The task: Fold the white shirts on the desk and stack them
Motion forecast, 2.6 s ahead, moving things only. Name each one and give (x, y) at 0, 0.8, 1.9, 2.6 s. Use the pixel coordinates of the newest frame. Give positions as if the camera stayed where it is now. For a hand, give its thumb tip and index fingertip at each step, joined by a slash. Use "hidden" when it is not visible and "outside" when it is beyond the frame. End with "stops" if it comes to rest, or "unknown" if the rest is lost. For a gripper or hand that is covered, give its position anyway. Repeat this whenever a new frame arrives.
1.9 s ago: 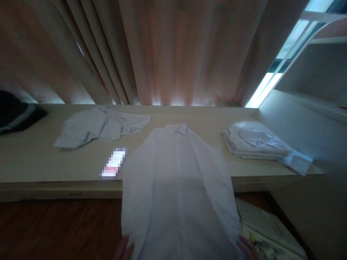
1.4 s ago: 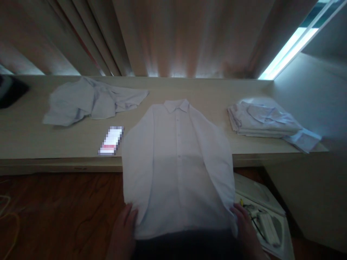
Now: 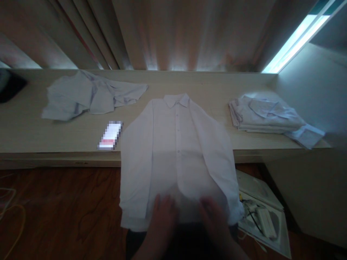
left hand: (176, 214)/(177, 209) (186, 221)/(189, 222) (178, 168)/(175, 173) (178, 162)/(180, 165)
right hand: (200, 204)/(199, 203) (197, 204)/(194, 204) (204, 206)/(197, 204) (237, 199)/(233, 195)

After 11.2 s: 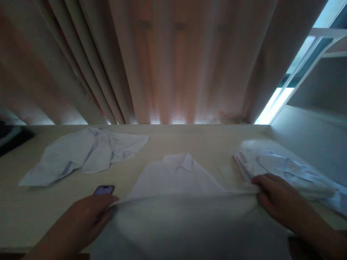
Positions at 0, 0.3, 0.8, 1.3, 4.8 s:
white button-up shirt: (184, 213) (181, 193) (178, 198) (178, 198) (208, 206)
right hand: (260, 192)/(250, 186) (220, 156)/(216, 155) (212, 172)/(209, 165) (255, 231)/(249, 216) unknown

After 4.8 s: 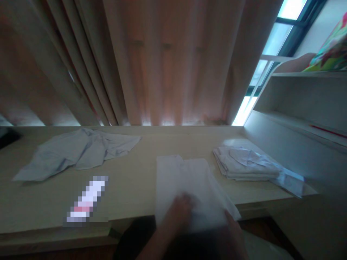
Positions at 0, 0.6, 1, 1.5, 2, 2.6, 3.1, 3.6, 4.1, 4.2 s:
white button-up shirt: (190, 191) (190, 195) (178, 191) (176, 192) (175, 195) (175, 199) (173, 200) (179, 208) (215, 186) (261, 152)
left hand: (191, 212)/(198, 206) (196, 224)/(195, 204) unknown

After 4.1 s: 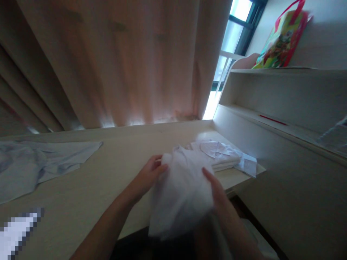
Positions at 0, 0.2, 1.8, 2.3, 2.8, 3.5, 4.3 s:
white button-up shirt: (182, 189) (219, 143) (208, 144) (207, 149) (204, 149) stops
left hand: (167, 165)/(166, 160) (152, 161)/(154, 159) unknown
right hand: (201, 170)/(191, 170) (232, 133)/(230, 131) (232, 138)/(231, 136) (227, 154)/(224, 145) (199, 181)/(198, 171) (184, 182)/(185, 178) (183, 182)/(186, 178)

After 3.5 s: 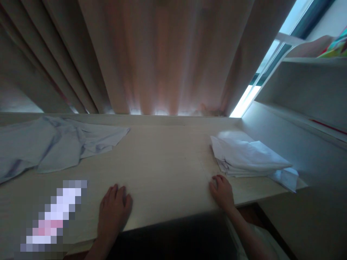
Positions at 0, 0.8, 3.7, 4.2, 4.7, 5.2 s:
crumpled white shirt: (49, 143) (49, 143) (135, 175) (130, 170) hidden (154, 177)
left hand: (127, 196)/(124, 188) (126, 195)/(125, 188) (68, 176)/(63, 174) unknown

